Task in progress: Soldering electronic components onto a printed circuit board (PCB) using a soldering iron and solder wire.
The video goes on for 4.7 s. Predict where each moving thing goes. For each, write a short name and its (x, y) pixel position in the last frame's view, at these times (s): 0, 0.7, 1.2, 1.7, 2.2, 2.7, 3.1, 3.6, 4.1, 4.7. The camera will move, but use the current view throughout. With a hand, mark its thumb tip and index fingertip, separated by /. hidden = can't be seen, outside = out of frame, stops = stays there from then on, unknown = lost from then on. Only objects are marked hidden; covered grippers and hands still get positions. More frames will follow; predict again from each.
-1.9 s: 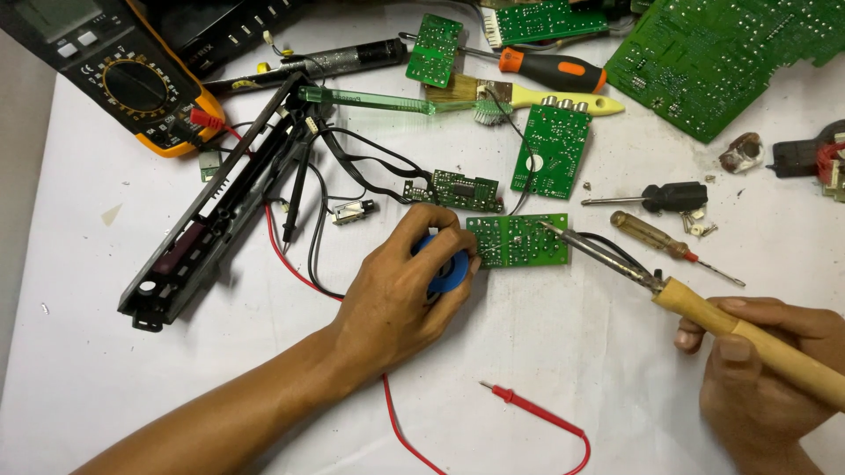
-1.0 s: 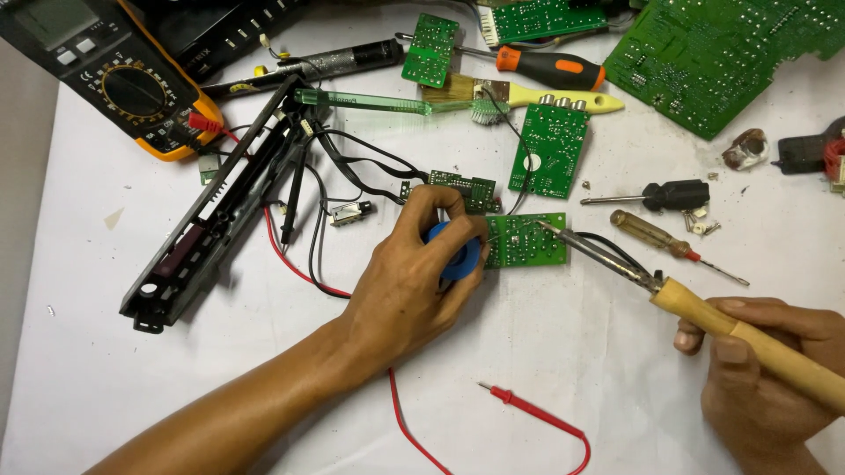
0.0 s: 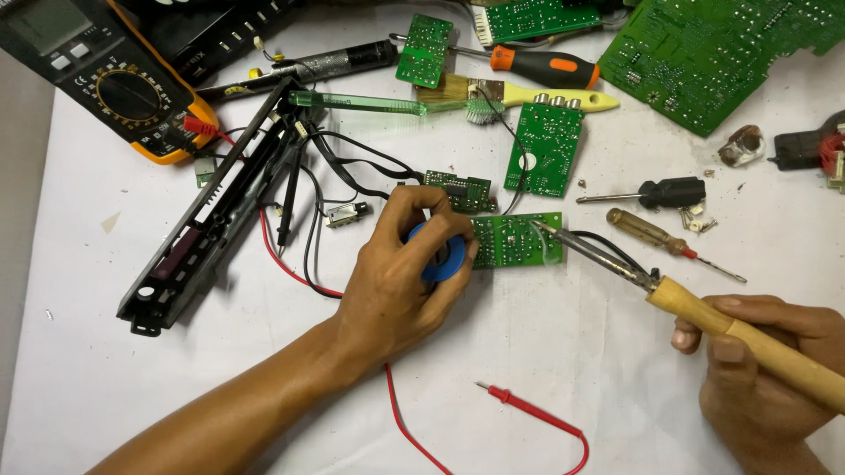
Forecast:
wooden-handled soldering iron: (672, 297) (684, 295) (705, 294) (784, 283) outside outside outside outside (756, 292) (676, 294)
right hand: (720, 333)/(738, 307) (738, 338)/(753, 308) (776, 347)/(778, 312) outside outside unknown

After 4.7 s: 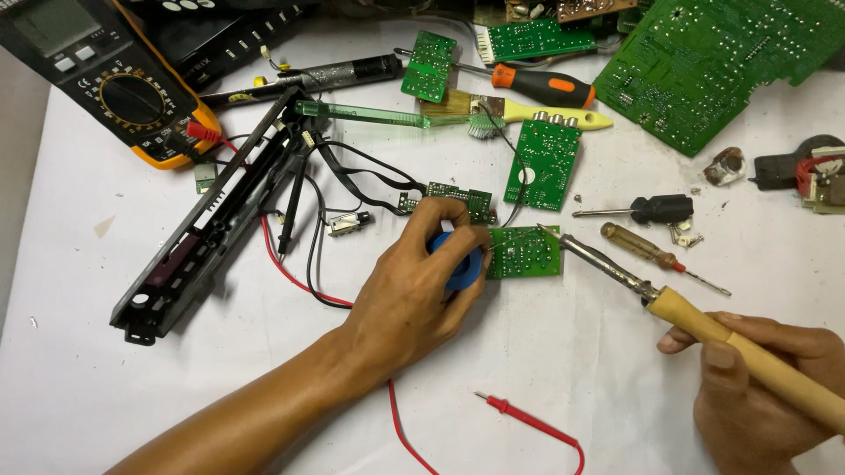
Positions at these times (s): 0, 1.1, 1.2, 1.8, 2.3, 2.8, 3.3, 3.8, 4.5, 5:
wooden-handled soldering iron: (669, 306) (666, 308) (665, 308) (661, 309) (660, 310) (660, 313) (660, 315) (660, 316) (686, 311) (689, 305)
blue solder wire spool: (454, 263) (459, 257) (459, 257) (459, 256) (461, 256) (461, 256) (461, 257) (457, 256) (450, 261) (397, 291)
left hand: (483, 261)/(483, 239) (488, 256)/(491, 233) (484, 258)/(490, 235) (483, 258)/(490, 236) (486, 256)/(490, 234) (486, 258)/(490, 235) (489, 256)/(490, 233) (486, 252)/(485, 235) (483, 253)/(481, 242) (431, 278)/(426, 269)
right hand: (717, 328)/(720, 322) (715, 329)/(722, 323) (713, 332)/(726, 323) (706, 336)/(717, 323) (705, 337)/(717, 325) (701, 334)/(720, 331) (699, 331)/(713, 331) (703, 331)/(697, 337) (733, 348)/(758, 331) (740, 338)/(755, 321)

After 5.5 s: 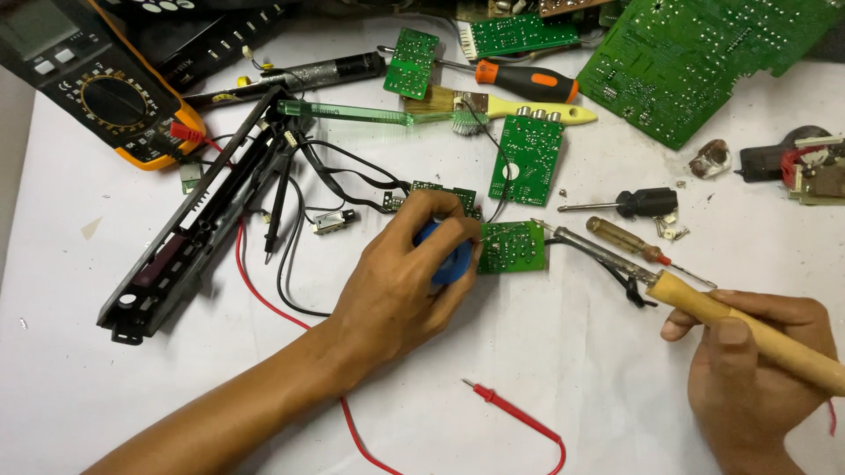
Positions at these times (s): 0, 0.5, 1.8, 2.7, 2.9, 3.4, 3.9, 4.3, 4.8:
wooden-handled soldering iron: (671, 289) (671, 288) (666, 292) (666, 292) (669, 291) (681, 287) (718, 257) (713, 279) (699, 293)
blue solder wire spool: (444, 253) (448, 236) (450, 241) (451, 240) (444, 239) (423, 251) (403, 264) (402, 266) (418, 282)
left hand: (473, 254)/(475, 232) (472, 241)/(476, 223) (477, 242)/(481, 225) (476, 242)/(481, 223) (475, 239)/(476, 220) (456, 245)/(451, 234) (447, 259)/(431, 253) (431, 260)/(426, 252) (446, 278)/(438, 268)
right hand: (728, 313)/(734, 304) (730, 311)/(732, 303) (724, 312)/(728, 305) (724, 309)/(727, 304) (730, 310)/(733, 304) (744, 307)/(739, 299) (779, 277)/(776, 267) (780, 307)/(769, 293) (766, 313)/(746, 304)

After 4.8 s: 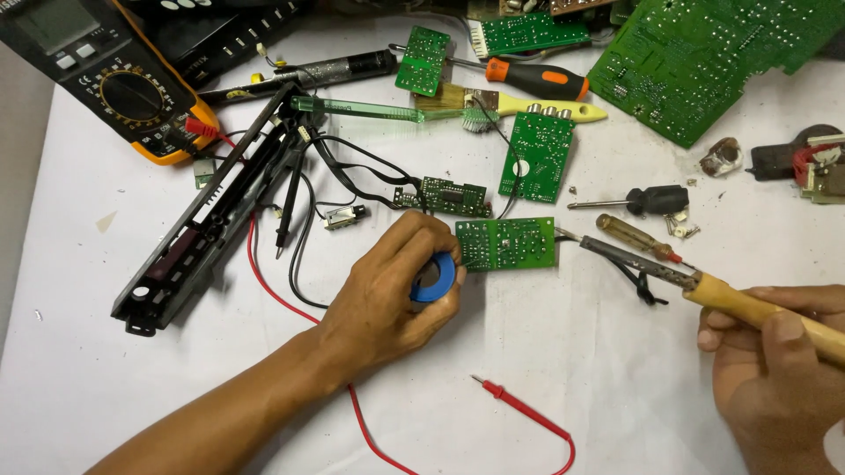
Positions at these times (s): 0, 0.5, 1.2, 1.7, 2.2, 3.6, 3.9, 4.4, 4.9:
wooden-handled soldering iron: (710, 293) (687, 308) (690, 312) (681, 310) (673, 311) (663, 309) stops
blue solder wire spool: (430, 277) (440, 282) (443, 284) stops
left hand: (458, 273)/(450, 263) (464, 278)/(464, 259) (465, 283)/(466, 265) (467, 292)/(471, 261) (467, 287)/(470, 258) stops
right hand: (780, 312)/(759, 304) (755, 317)/(737, 324) (752, 327)/(740, 327) (745, 318)/(741, 322) (732, 320)/(732, 320) (718, 322)/(722, 316) stops

